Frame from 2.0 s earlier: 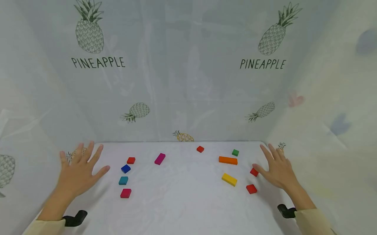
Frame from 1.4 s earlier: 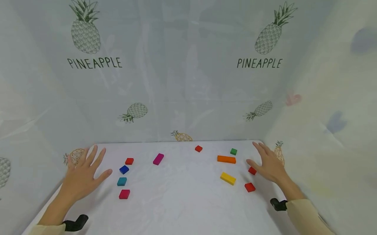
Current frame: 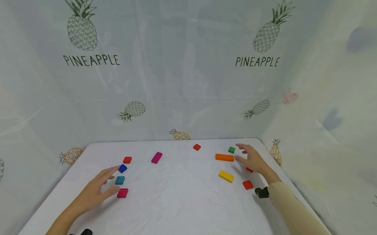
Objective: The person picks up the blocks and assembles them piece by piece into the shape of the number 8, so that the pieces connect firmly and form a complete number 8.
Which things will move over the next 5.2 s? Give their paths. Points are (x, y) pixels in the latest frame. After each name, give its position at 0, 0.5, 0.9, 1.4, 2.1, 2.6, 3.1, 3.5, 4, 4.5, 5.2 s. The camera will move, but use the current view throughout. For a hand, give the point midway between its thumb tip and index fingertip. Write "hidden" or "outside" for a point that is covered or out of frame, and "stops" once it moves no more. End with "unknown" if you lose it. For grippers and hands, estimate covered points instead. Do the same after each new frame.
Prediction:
long orange block: (224, 157) (224, 157) (224, 157) (224, 157) (224, 157) (224, 157) (224, 157) (225, 157) (223, 157) (216, 155) (201, 161)
left hand: (118, 180) (123, 188) (123, 192) (124, 196) stops
right hand: (238, 153) (234, 155) (232, 157) (229, 158) (229, 159) (228, 160) (229, 160) (229, 160) (227, 159) (220, 157) (205, 164)

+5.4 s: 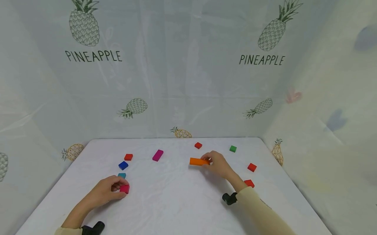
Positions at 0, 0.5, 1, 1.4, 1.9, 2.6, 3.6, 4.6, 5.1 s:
long orange block: (200, 162) (192, 168) (189, 172) (186, 174) stops
pink square block: (124, 189) (125, 189) (124, 189) (124, 189) (124, 189) (124, 189) (125, 189) (131, 187) (138, 184)
right hand: (203, 165) (196, 171) (191, 176) (189, 177) stops

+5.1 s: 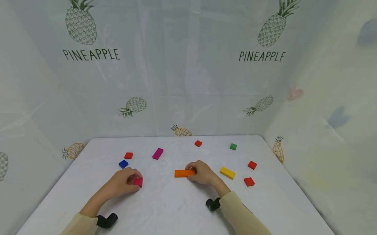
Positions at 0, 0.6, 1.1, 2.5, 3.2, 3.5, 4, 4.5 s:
pink square block: (138, 182) (145, 178) (155, 173) (170, 167) stops
left hand: (140, 187) (147, 182) (157, 177) (173, 170) stops

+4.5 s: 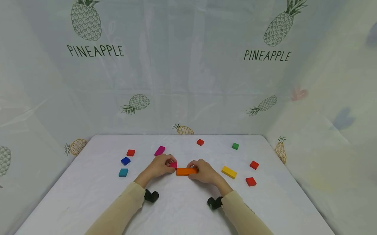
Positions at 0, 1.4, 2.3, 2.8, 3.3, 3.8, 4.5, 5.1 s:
left hand: (176, 169) (176, 168) (164, 162) (143, 156) (131, 159) (127, 162) (125, 163) (124, 164)

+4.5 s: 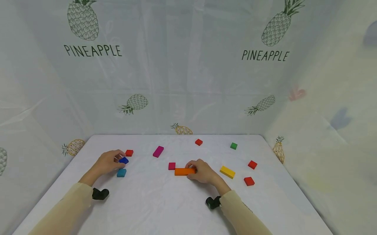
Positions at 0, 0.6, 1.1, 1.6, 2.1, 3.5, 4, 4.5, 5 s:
dark blue square block: (124, 161) (123, 161) (125, 160) (130, 160) (140, 166) (167, 177) (170, 177) stops
left hand: (123, 163) (122, 164) (124, 163) (129, 163) (139, 168) (168, 181) (172, 181) stops

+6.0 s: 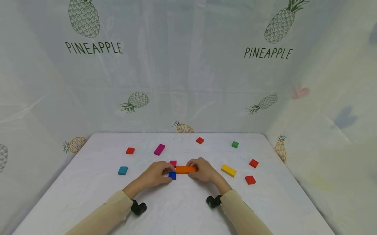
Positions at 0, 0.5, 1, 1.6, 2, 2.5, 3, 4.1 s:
right hand: (188, 174) (188, 174) (188, 174) (193, 170) (207, 166) (233, 169) (246, 177) (252, 183)

